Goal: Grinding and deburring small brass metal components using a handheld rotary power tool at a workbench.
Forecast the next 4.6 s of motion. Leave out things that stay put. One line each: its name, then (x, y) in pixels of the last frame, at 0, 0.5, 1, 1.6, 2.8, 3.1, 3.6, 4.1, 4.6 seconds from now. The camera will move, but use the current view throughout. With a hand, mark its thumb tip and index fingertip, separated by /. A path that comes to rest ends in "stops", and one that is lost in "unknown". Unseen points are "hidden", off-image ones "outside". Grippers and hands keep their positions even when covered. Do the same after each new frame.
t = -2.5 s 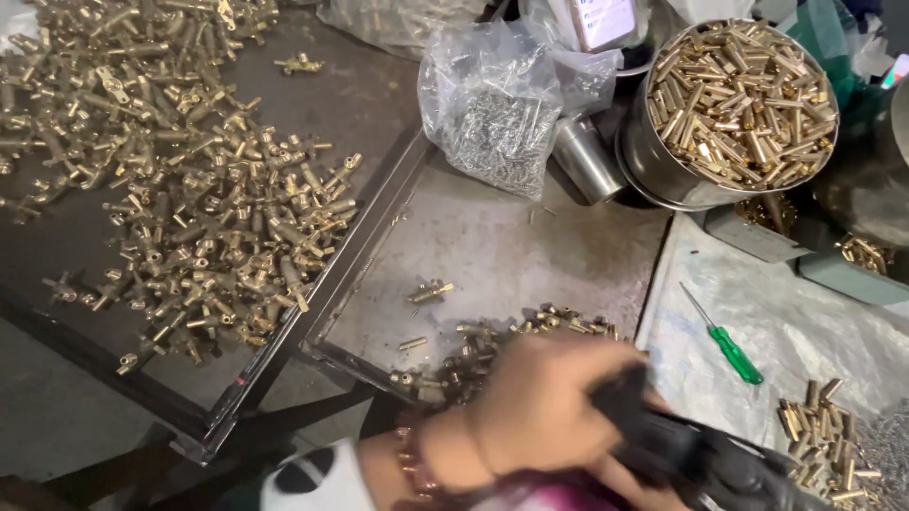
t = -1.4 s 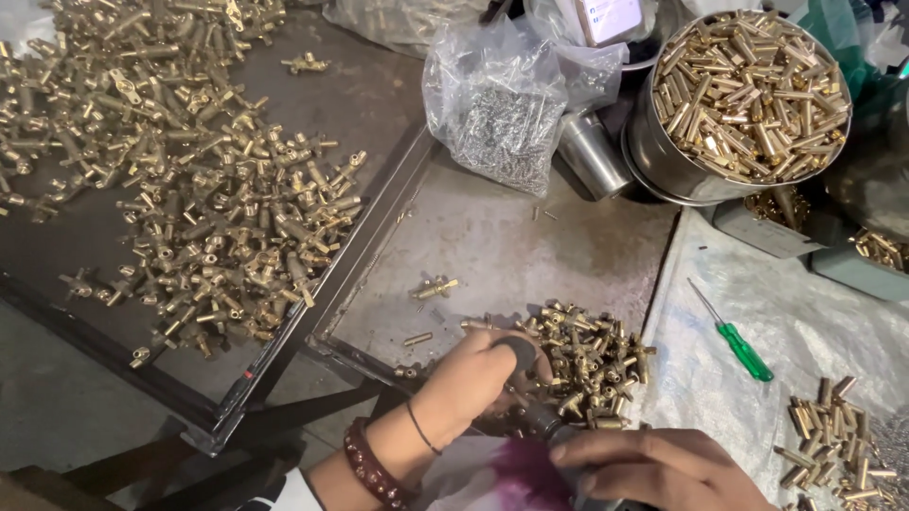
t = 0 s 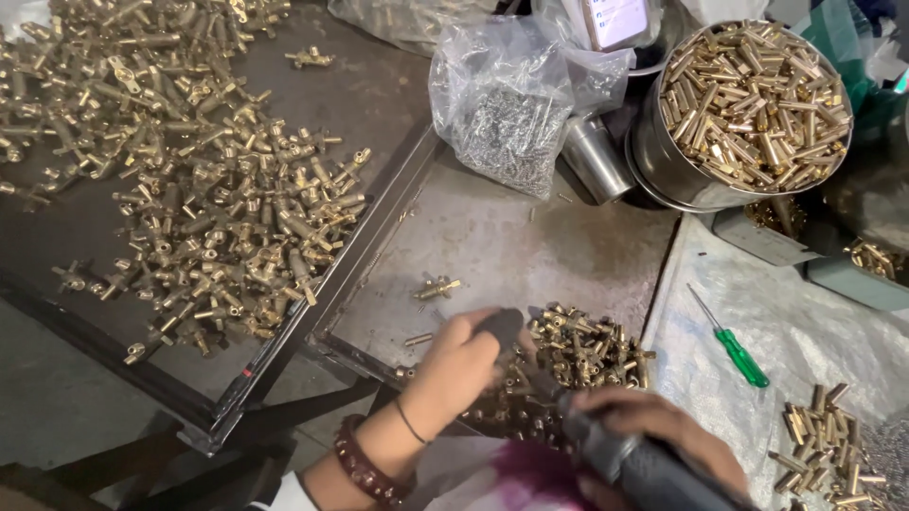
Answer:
black handheld rotary tool: (632, 466) (688, 464) (709, 478) (665, 472) (598, 475) (583, 474) (602, 484) (608, 497) (646, 468)
brass valve fitting: hidden hidden (642, 451) (511, 367) (507, 385) (505, 387) hidden hidden hidden
brass valve fitting: (438, 288) (438, 288) (438, 288) (438, 288) (438, 288) (438, 288) (447, 289) (458, 283) (472, 278)
left hand: (501, 334)/(525, 341) (624, 476)/(633, 428) (670, 493)/(690, 426) (523, 319)/(542, 357) (537, 349)/(550, 383) (528, 350)/(542, 381) (431, 310)/(441, 280) (427, 295)/(450, 248) (465, 287)/(484, 269)

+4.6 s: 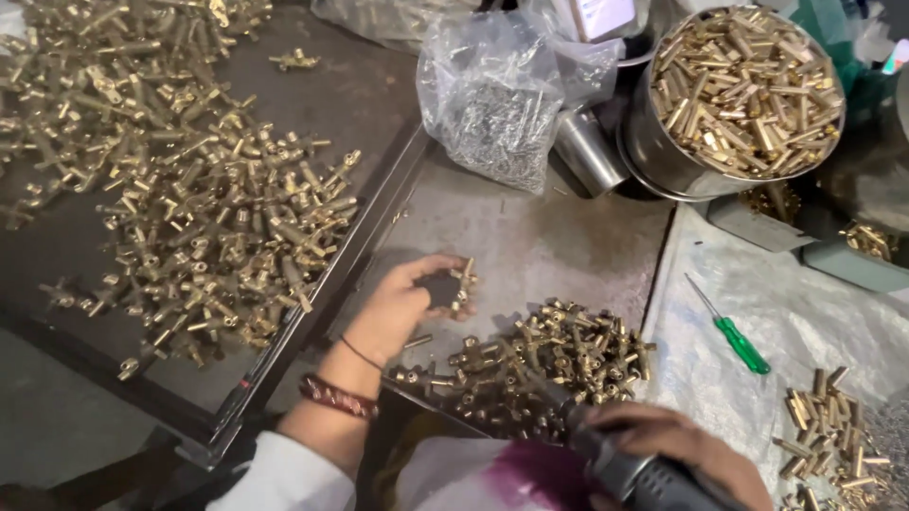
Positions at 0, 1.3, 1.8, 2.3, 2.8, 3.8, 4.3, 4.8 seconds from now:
black handheld rotary tool: (642, 476) (617, 497) (633, 495) (628, 494) (644, 474) (669, 465) (677, 454) (671, 462)
brass valve fitting: (463, 285) (505, 387) hidden hidden hidden hidden hidden hidden
brass valve fitting: (413, 378) (413, 378) (436, 375) (458, 373) (480, 371) (503, 386) (383, 285) hidden
small brass pin: (418, 341) (418, 341) (419, 333) (421, 326) (443, 205) stops
left hand: (458, 294)/(476, 275) (515, 344)/(535, 369) (479, 325)/(503, 328) (420, 381)/(435, 340) (487, 330)/(496, 345) (488, 342)/(514, 346) (350, 254)/(379, 228) (417, 363)/(440, 342)
right hand: (604, 482)/(613, 442) (632, 505)/(621, 487) (640, 498)/(612, 475) (622, 499)/(596, 463) (585, 488)/(602, 438) (606, 482)/(632, 418) (615, 461)/(640, 406) (608, 470)/(633, 416)

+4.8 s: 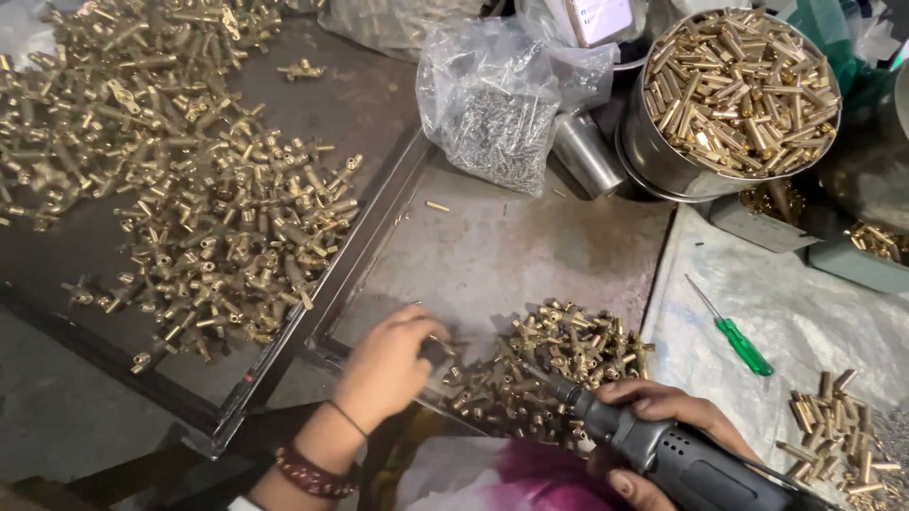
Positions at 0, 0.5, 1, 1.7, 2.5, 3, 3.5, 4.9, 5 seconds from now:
black handheld rotary tool: (670, 454) (660, 451) (656, 447) (661, 455) (650, 471) (640, 473) (649, 457) (655, 461) (648, 469)
brass valve fitting: hidden (451, 320) (426, 285) (429, 282) (429, 282) (429, 282) hidden (503, 363) (505, 370)
brass valve fitting: hidden hidden hidden (500, 373) (502, 370) (498, 374) (419, 277) hidden hidden
left hand: (422, 360)/(444, 339) (433, 341)/(462, 315) (412, 311)/(428, 272) (506, 336)/(524, 361) (494, 327)/(526, 343) (485, 332)/(514, 339) (407, 286)/(417, 244) (503, 321)/(525, 361) (501, 338)/(525, 357)
right hand: (608, 462)/(632, 408) (597, 459)/(618, 406) (591, 457)/(611, 404) (599, 471)/(620, 411) (595, 487)/(605, 433) (638, 479)/(614, 444) (587, 468)/(608, 413) (599, 476)/(612, 422) (631, 470)/(620, 428)

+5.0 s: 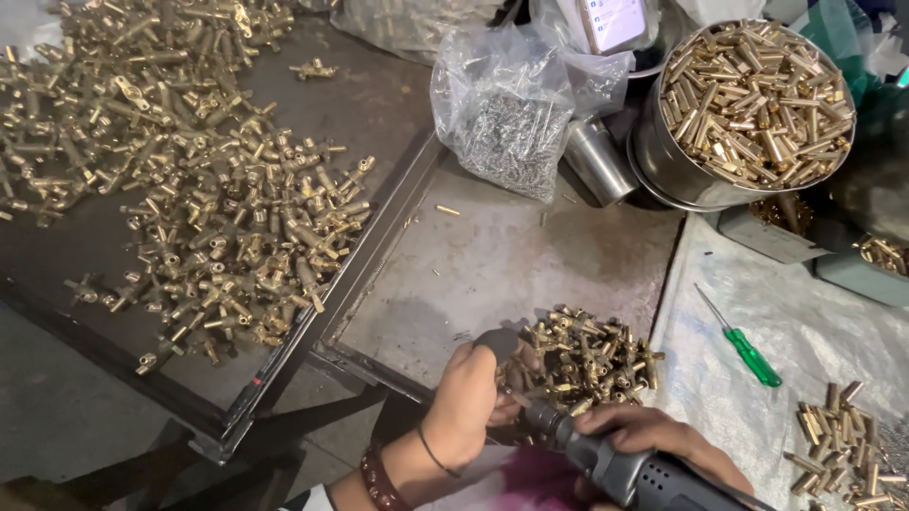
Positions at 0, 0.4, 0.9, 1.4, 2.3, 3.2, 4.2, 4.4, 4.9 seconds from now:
black handheld rotary tool: (649, 480) (631, 500) (658, 476) (654, 473) (646, 469) (664, 466) (680, 444) (680, 445) (663, 453)
brass valve fitting: (504, 378) (509, 390) (417, 314) hidden hidden hidden hidden hidden hidden
brass valve fitting: hidden hidden hidden (492, 361) (496, 383) (501, 385) (517, 375) hidden hidden
left hand: (501, 345)/(525, 365) (510, 356)/(532, 372) (409, 309)/(432, 279) (467, 384)/(491, 352) (500, 343)/(514, 368) (499, 346)/(521, 362) (508, 364)/(534, 359) (361, 274)/(352, 241) (482, 402)/(477, 371)
right hand: (632, 481)/(622, 439) (639, 498)/(611, 475) (606, 497)/(613, 440) (593, 486)/(614, 430) (590, 484)/(604, 428) (603, 489)/(622, 425) (630, 467)/(644, 399) (626, 465)/(645, 402) (606, 476)/(625, 416)

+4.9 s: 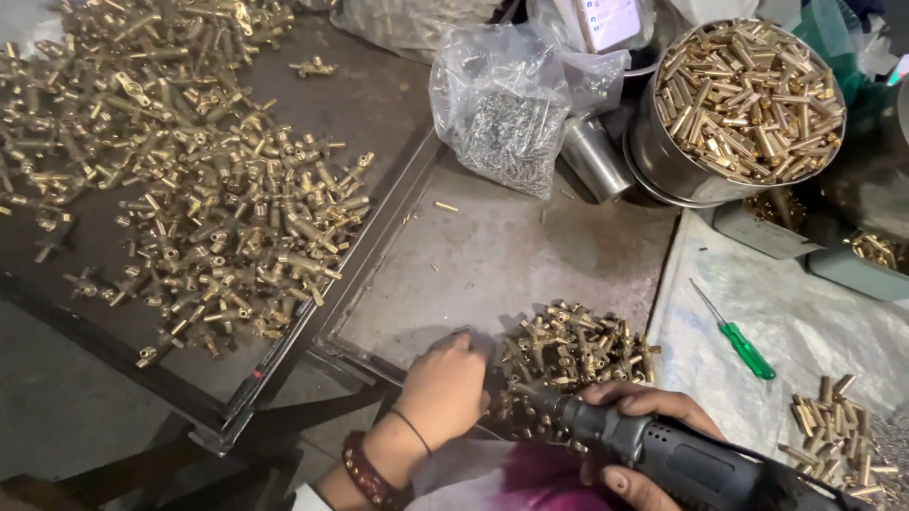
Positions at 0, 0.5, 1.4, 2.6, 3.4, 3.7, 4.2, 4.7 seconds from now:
black handheld rotary tool: (660, 449) (653, 450) (647, 456) (644, 450) (641, 449) (647, 458) (646, 463) (630, 479)
brass valve fitting: hidden (469, 389) (502, 392) (503, 388) stops
left hand: (480, 401)/(475, 371) (481, 371)/(491, 359) (509, 349)/(520, 368) (509, 344)/(521, 370) (510, 351)/(524, 375) (511, 349)/(525, 369) (502, 344)/(519, 369) (502, 347)/(522, 372)
right hand: (604, 472)/(622, 412) (596, 468)/(616, 409) (593, 476)/(610, 417) (591, 472)/(607, 412) (592, 477)/(605, 415) (593, 479)/(610, 420) (592, 487)/(610, 423) (623, 486)/(612, 448)

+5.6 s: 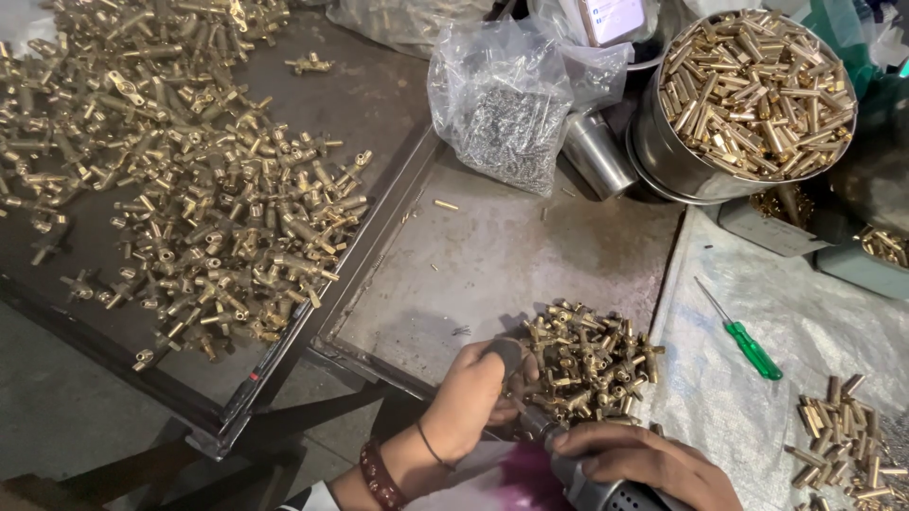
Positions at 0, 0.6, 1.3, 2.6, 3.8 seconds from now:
black handheld rotary tool: (618, 494) (625, 486) (618, 483) (619, 485) (642, 476)
brass valve fitting: hidden hidden hidden (484, 341) (483, 384)
left hand: (514, 346)/(529, 374) (512, 354)/(528, 383) (474, 400)/(488, 360) (463, 372)/(474, 329) (490, 340)/(506, 369)
right hand: (630, 484)/(595, 473) (632, 474)/(597, 460) (607, 481)/(588, 453) (607, 479)/(588, 451) (615, 493)/(609, 440)

